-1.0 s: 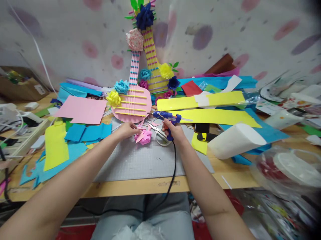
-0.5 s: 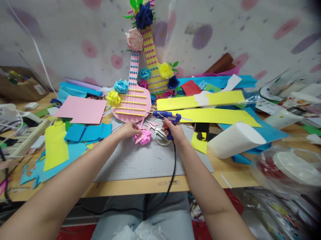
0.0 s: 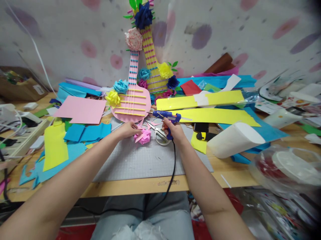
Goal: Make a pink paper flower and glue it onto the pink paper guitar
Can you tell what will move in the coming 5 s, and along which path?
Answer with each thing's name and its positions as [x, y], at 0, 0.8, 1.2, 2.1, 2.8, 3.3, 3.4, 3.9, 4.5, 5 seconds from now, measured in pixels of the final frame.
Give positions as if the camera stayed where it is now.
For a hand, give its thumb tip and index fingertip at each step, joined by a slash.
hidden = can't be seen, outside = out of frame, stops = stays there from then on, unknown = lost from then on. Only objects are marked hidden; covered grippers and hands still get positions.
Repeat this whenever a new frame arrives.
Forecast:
blue hot glue gun: [168, 117] [170, 117] [170, 117] [170, 117] [170, 117] [170, 118] [169, 118] [168, 118] [161, 122] [156, 125]
pink paper flower: [144, 137] [141, 143] [141, 143] [140, 143] [141, 136] stops
pink paper petal: [139, 137] [135, 143] hidden hidden hidden hidden hidden hidden hidden hidden
pink paper petal: hidden hidden hidden hidden [123, 135] [124, 135] [124, 135] [122, 131] [131, 129] [135, 128]
left hand: [142, 132]/[138, 131] [140, 128]/[135, 132] [148, 135]/[146, 132] [135, 143]/[145, 131] [124, 124]/[122, 122] [124, 137]/[121, 134] [124, 136]/[120, 134] [126, 131]/[121, 133] [133, 130]/[132, 131] [135, 130]/[132, 130]
right hand: [164, 118]/[164, 126] [167, 116]/[165, 123] [167, 115]/[165, 123] [167, 116]/[165, 123] [166, 116]/[165, 124] [166, 117]/[164, 124] [166, 116]/[164, 123] [164, 117]/[163, 126] [156, 125]/[159, 133] [152, 128]/[154, 135]

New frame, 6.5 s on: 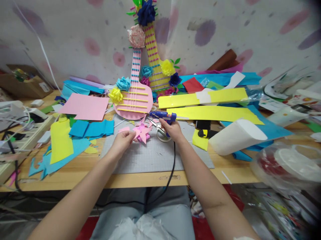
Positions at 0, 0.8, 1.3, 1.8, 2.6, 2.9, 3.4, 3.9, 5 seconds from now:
blue hot glue gun: [165, 117] [165, 116] [165, 116] [166, 116] [167, 116] [167, 116] [168, 115] [168, 116] [157, 123]
pink paper petal: hidden hidden hidden hidden hidden [126, 130] [126, 129] [123, 124] [137, 126]
left hand: [136, 132]/[135, 140] [139, 134]/[136, 142] [138, 133]/[131, 137] [139, 133]/[128, 130] [139, 131]/[129, 129] [126, 125]/[123, 124] [127, 130]/[123, 130] [125, 123]/[122, 126] [137, 126]/[134, 130]

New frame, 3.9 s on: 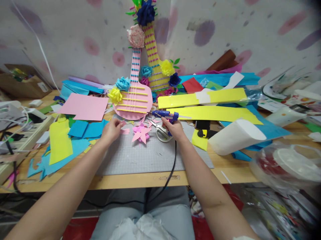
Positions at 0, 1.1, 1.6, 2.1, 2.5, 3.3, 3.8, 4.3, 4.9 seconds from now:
blue hot glue gun: [168, 116] [157, 123] [157, 123] [158, 122] [157, 125] [165, 118] stops
pink paper petal: [122, 124] [137, 126] [138, 125] [138, 124] [138, 126] [134, 128] [137, 130] stops
left hand: [125, 123]/[122, 127] [137, 127]/[134, 130] [138, 129]/[135, 131] [138, 129]/[135, 131] [137, 126]/[134, 129] [136, 127]/[135, 124] [139, 128]/[134, 131] [137, 129]/[133, 129] [137, 130]/[129, 125]
right hand: [162, 118]/[163, 126] [154, 129]/[156, 132] [154, 128]/[157, 132] [155, 127]/[159, 132] [154, 130]/[159, 134] [161, 122]/[164, 128] stops

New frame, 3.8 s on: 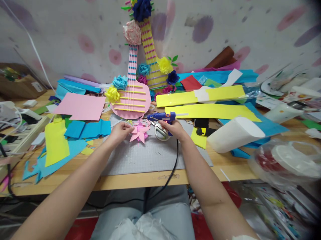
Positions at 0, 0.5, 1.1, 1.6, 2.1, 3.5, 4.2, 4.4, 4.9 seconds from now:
blue hot glue gun: [162, 117] [162, 117] [162, 117] [163, 116] [164, 115] [157, 122] stops
left hand: [136, 128]/[132, 130] [135, 129]/[130, 129] [135, 129]/[127, 124] [139, 137]/[137, 119] [140, 130]/[129, 118] [134, 127]/[130, 131] stops
right hand: [159, 121]/[162, 126] [158, 122]/[161, 126] [158, 121]/[161, 126] [159, 120]/[163, 126] [160, 119]/[163, 126] [154, 128]/[158, 132] stops

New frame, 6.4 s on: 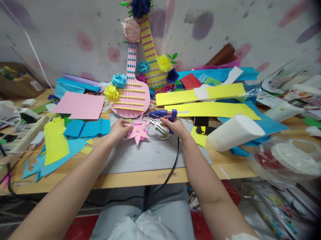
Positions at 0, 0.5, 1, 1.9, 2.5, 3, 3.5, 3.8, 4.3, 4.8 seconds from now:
blue hot glue gun: [165, 114] [164, 115] [164, 114] [167, 112] [166, 113] [164, 114] [156, 119] stops
pink paper petal: hidden hidden hidden [123, 130] [120, 130] [119, 127] [131, 121] [133, 121] [134, 122] [137, 124]
left hand: [135, 128]/[130, 124] [137, 129]/[129, 123] [137, 129]/[127, 121] [124, 131]/[120, 132] [122, 130]/[118, 129] [121, 126]/[118, 128] [132, 121]/[129, 123] [133, 122]/[130, 123] [134, 124]/[131, 124] [136, 125]/[134, 126]
right hand: [160, 118]/[164, 124] [160, 119]/[162, 124] [160, 119]/[162, 124] [163, 114]/[166, 123] [161, 116]/[164, 123] [160, 117]/[163, 124] [152, 124]/[157, 129] [152, 124]/[156, 130] [152, 124]/[155, 129] [154, 123]/[158, 129]

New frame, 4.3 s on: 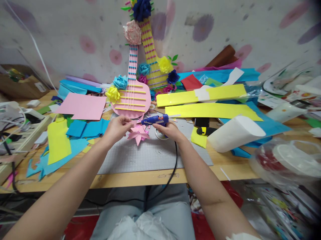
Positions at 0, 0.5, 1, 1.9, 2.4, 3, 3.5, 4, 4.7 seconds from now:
blue hot glue gun: [156, 120] [158, 119] [165, 114] [172, 109] [172, 110] [173, 109] [178, 117] [176, 118] [174, 120]
left hand: [135, 124]/[132, 124] [137, 126]/[135, 126] [137, 120]/[136, 120] [136, 126]/[144, 117] [139, 127]/[143, 111] [142, 129]/[144, 113] [132, 115]/[128, 110] [125, 119]/[124, 115] [128, 136]/[133, 129]
right hand: [153, 125]/[156, 130] [154, 123]/[159, 130] [160, 116]/[164, 124] [167, 111]/[169, 119] [166, 112]/[168, 120] [167, 111]/[168, 121] [172, 121]/[173, 118] unknown

